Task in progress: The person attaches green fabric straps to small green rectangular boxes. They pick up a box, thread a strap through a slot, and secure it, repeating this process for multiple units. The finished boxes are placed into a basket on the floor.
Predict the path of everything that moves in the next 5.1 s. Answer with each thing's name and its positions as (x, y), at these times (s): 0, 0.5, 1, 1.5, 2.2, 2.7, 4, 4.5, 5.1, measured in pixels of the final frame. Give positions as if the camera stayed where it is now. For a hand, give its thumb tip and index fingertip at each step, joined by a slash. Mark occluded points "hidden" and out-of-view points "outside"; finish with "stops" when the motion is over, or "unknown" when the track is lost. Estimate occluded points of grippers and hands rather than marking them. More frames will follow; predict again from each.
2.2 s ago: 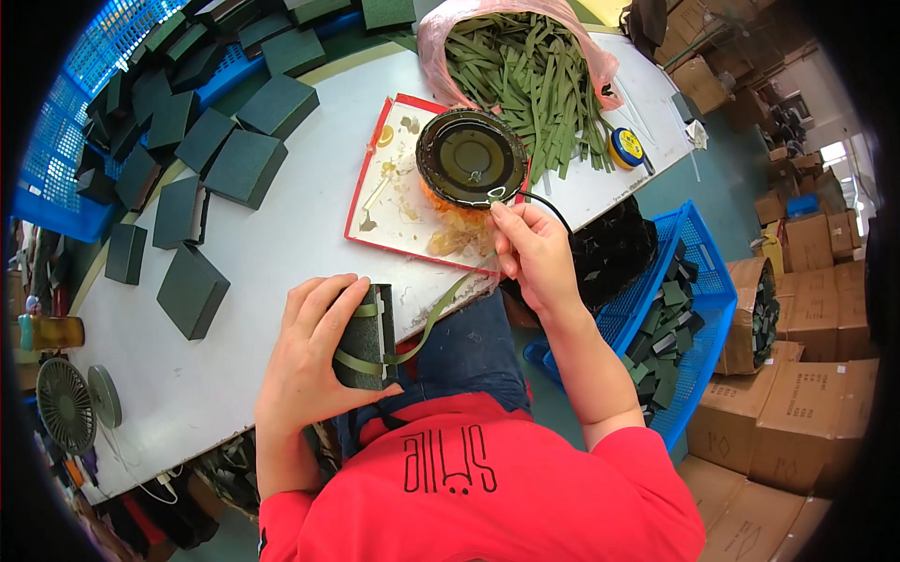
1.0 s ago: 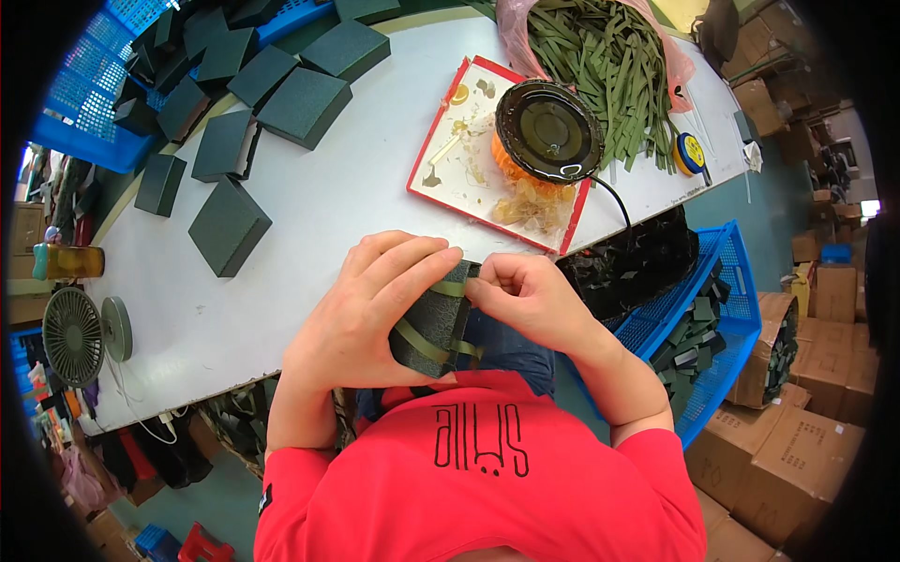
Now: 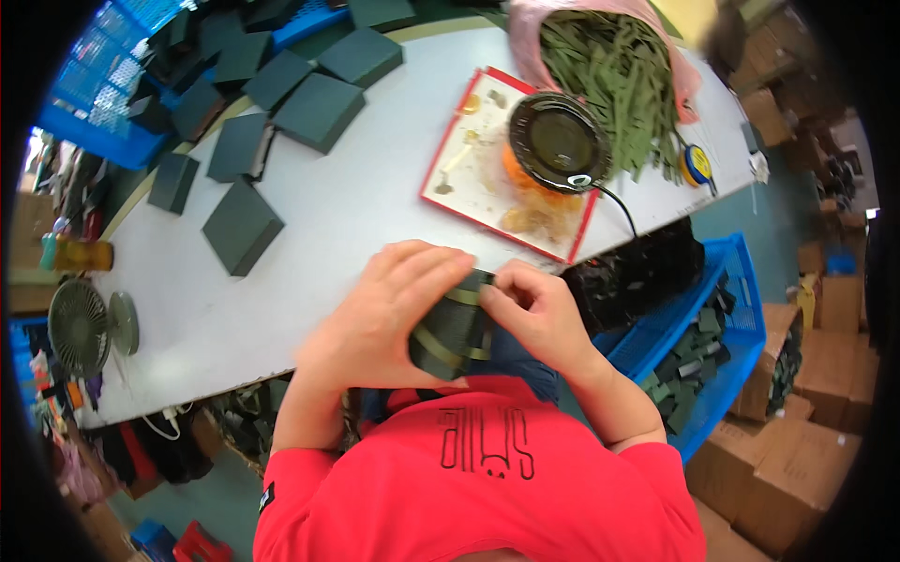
dark green box: (453, 326) (231, 295) (194, 353) stops
dark green box: (242, 226) (242, 226) (242, 226) (321, 229) (317, 223) (380, 271) (409, 271) (401, 266) (405, 261)
green fabric strap: (485, 341) (279, 255) (203, 263) stops
green fabric strap: hidden hidden hidden hidden (691, 152) (632, 263) (590, 241) (589, 230) (598, 228)
left hand: (455, 369)/(472, 260) (266, 315)/(202, 254) (231, 293)/(194, 242) (321, 279)/(296, 208) (325, 292)/(358, 255) (390, 316)/(368, 227) (385, 318)/(398, 232) (403, 315)/(384, 216) (413, 307)/(383, 213)
right hand: (485, 293)/(496, 300) (548, 263)/(546, 255) (643, 183)/(644, 174) (619, 116)/(628, 118) (701, 161)/(697, 149) (645, 290)/(644, 275) (600, 230)/(592, 234) (598, 194)/(591, 209) (602, 219)/(598, 232)

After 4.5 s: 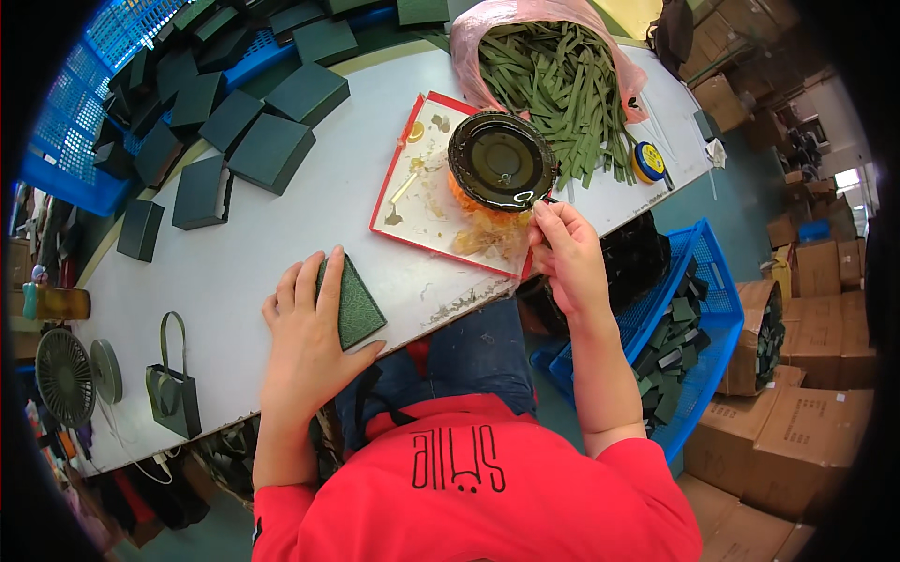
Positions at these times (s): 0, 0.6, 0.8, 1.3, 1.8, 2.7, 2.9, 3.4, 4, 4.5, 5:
dark green box: (352, 302) (356, 296) (378, 311) (393, 329) (405, 336) (365, 328) (352, 325) (396, 329) (400, 329) (399, 338) (402, 350)
green fabric strap: (536, 242) (544, 239) (478, 305) (433, 356) (453, 337) (486, 306) (478, 303) (497, 307) (498, 309) (484, 349) (475, 376)
left hand: (365, 346)/(334, 253) (374, 337)/(333, 250) (395, 357)/(368, 251) (410, 377)/(398, 263) (406, 366)/(410, 274) (387, 371)/(353, 269) (371, 372)/(332, 269) (408, 373)/(389, 275) (414, 372)/(397, 276) (413, 382)/(400, 275) (415, 390)/(412, 287)
right hand: (541, 205)/(536, 220) (546, 229)/(544, 242) (488, 307)/(486, 316) (426, 358)/(444, 365) (428, 356)/(446, 365) (548, 273)/(522, 252) (559, 257)/(536, 238) (539, 223)/(526, 231) (527, 209)/(518, 228) (481, 293)/(483, 307) (442, 324)/(459, 337)

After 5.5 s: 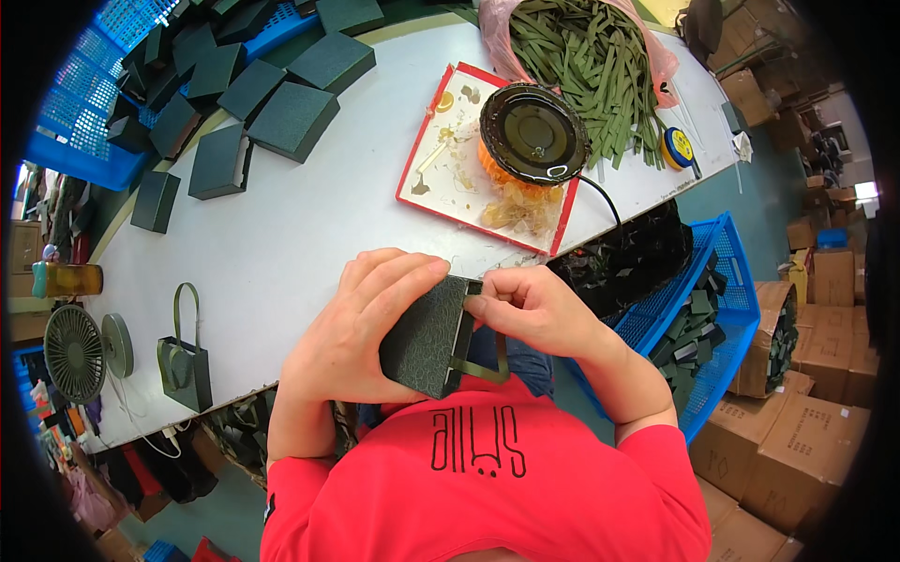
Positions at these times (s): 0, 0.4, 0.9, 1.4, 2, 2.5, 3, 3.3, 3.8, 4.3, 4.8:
dark green box: (427, 336) (434, 334) (434, 327) (356, 268) (304, 260) (319, 265) (322, 266) (337, 258) (337, 258) (341, 260) (406, 296)
green fabric strap: (502, 365) (494, 351) (488, 351) (458, 254) (260, 181) (322, 276) (318, 273) (334, 270) (337, 270) (336, 272) (384, 321)
green fabric strap: hidden hidden hidden hidden hidden hidden (661, 145) (565, 216) (560, 224) (561, 227) (449, 327)
left hand: (434, 370)/(447, 267) (432, 364)/(452, 275) (433, 359)/(447, 263) (370, 313)/(338, 214) (266, 263)/(260, 258) (329, 305)/(317, 253) (341, 299)/(314, 225) (360, 292)/(332, 220) (362, 292)/(333, 221) (365, 295)/(331, 219) (423, 346)/(420, 236)
right hand: (468, 305)/(489, 327) (469, 303)/(479, 323) (468, 295)/(463, 304) (597, 216)/(590, 206) (613, 155)/(612, 141) (580, 120)/(576, 108) (652, 165)/(645, 161) (575, 209)/(567, 207) (569, 184)/(562, 196) (572, 189)/(571, 203) (451, 329)/(464, 335)

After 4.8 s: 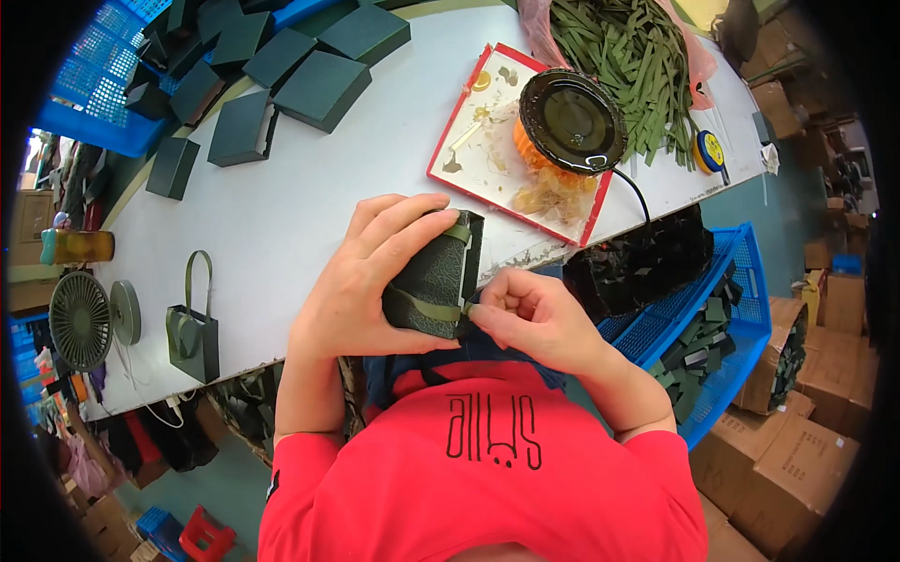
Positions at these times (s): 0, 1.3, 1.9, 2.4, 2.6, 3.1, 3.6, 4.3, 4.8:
dark green box: (433, 275) (421, 262) (435, 266) (411, 253) (438, 268) (407, 277) (413, 272) (426, 275) (425, 273)
green fabric strap: (408, 299) (399, 289) (418, 297) (388, 292) (411, 308) (383, 309) (391, 302) (404, 303) (402, 304)
green fabric strap: (474, 311) (488, 288) (478, 294) (481, 279) (491, 296) (546, 267) (548, 255) (540, 262) (546, 290)
left hand: (445, 328)/(454, 214) (438, 317)/(433, 203) (444, 317)/(444, 210) (438, 312)/(416, 197) (456, 323)/(443, 206) (430, 337)/(407, 222) (434, 330)/(417, 218) (438, 329)/(435, 223) (439, 328)/(433, 223)
right hand: (477, 313)/(488, 320) (552, 265)/(540, 244) (479, 293)/(489, 292) (532, 311)/(531, 322) (483, 346)/(455, 321) (630, 235)/(612, 216) (637, 197)/(622, 188) (593, 176)/(587, 195) (595, 202)/(587, 216)

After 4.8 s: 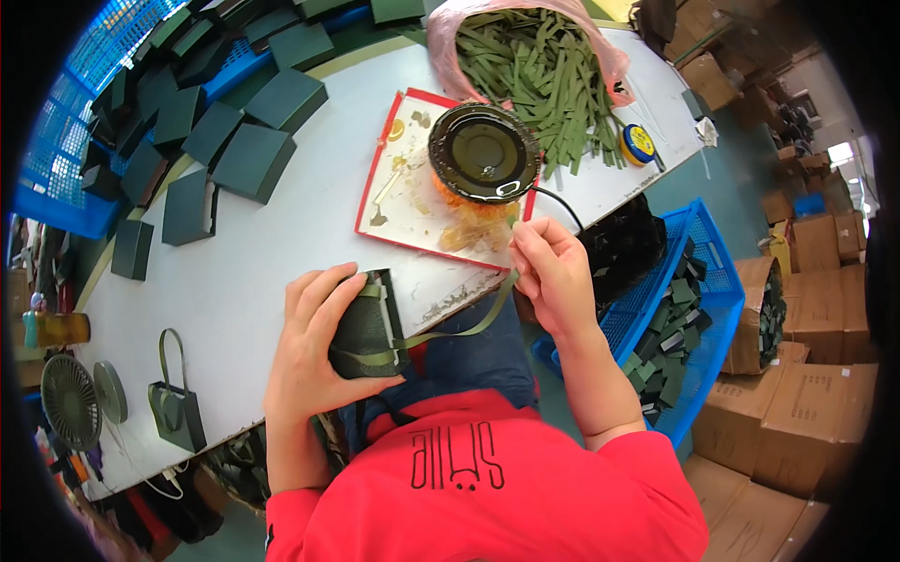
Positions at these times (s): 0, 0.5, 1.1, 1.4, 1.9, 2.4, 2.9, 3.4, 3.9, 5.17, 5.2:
dark green box: (367, 326) (380, 347) (380, 350) (389, 355) (378, 345) (379, 346) (393, 347) (291, 307) (189, 352) (181, 353) (181, 353)
dark green box: (188, 207) (188, 207) (188, 207) (188, 207) (188, 207) (188, 207) (188, 207) (188, 207) (188, 207) (331, 281) (332, 282)
green fabric strap: (352, 357) (357, 375) (357, 376) (370, 380) (355, 369) (359, 371) (373, 375) (284, 324) hidden (151, 350) (151, 350)
green fabric strap: (485, 320) (464, 371) (463, 377) (438, 364) (442, 338) (447, 337) (456, 357) (382, 255) (194, 265) (182, 259) (182, 259)
left hand: (392, 373)/(364, 279) (409, 397)/(386, 282) (407, 399)/(389, 285) (408, 399)/(401, 296) (404, 390)/(382, 282) (404, 389)/(384, 281) (402, 390)/(388, 287) (311, 343)/(274, 267) (208, 344)/(167, 315) (330, 318)/(295, 242) (332, 318)/(297, 242)
right hand: (517, 227)/(513, 242) (427, 310)/(435, 317) (419, 316)/(435, 326) (423, 323)/(442, 332) (469, 265)/(453, 262) (532, 267)/(538, 243) (432, 309)/(424, 298) (585, 163)/(581, 165) (596, 154)/(595, 154) (545, 140)/(542, 134) (548, 138)/(546, 132)

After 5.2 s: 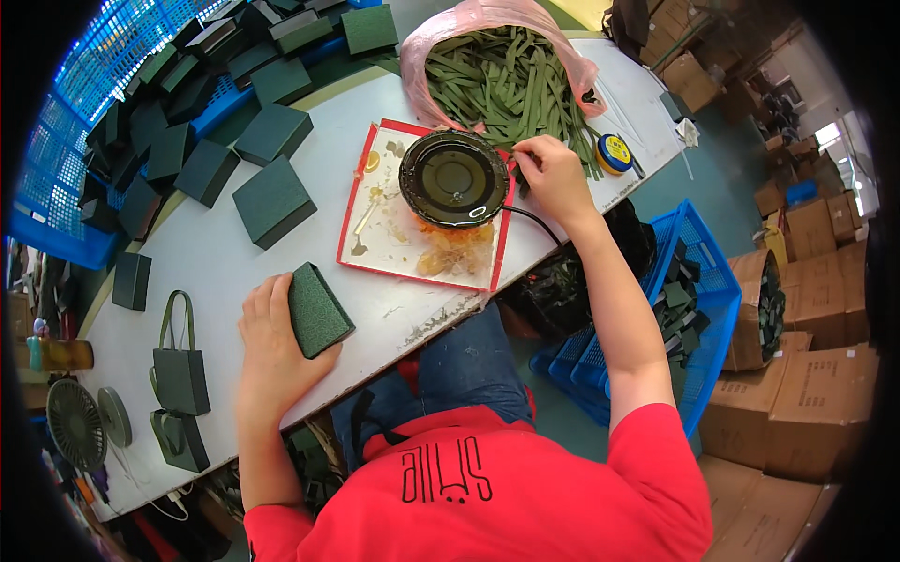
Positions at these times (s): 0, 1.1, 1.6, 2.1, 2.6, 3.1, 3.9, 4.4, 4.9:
dark green box: (318, 311) (325, 316) (327, 320) (327, 321) (342, 337) (354, 351) (350, 345) (360, 347) (324, 350)
green fabric strap: (515, 157) (511, 255) (497, 261) (496, 260) (430, 344) (401, 373) (413, 358) (444, 338) (444, 319)
left hand: (321, 344)/(284, 274) (329, 352)/(292, 280) (343, 357)/(299, 281) (339, 354)/(299, 282) (363, 378)/(330, 283) (376, 391)/(351, 294) (365, 381)/(344, 290) (376, 384)/(350, 292) (338, 390)/(302, 302)
right hand: (522, 158)/(519, 152) (519, 252)/(513, 254) (502, 220)/(499, 227) (498, 221)/(505, 229) (434, 341)/(442, 343) (398, 374)/(413, 373) (420, 349)/(412, 331) (438, 343)/(415, 331) (526, 271)/(503, 262)

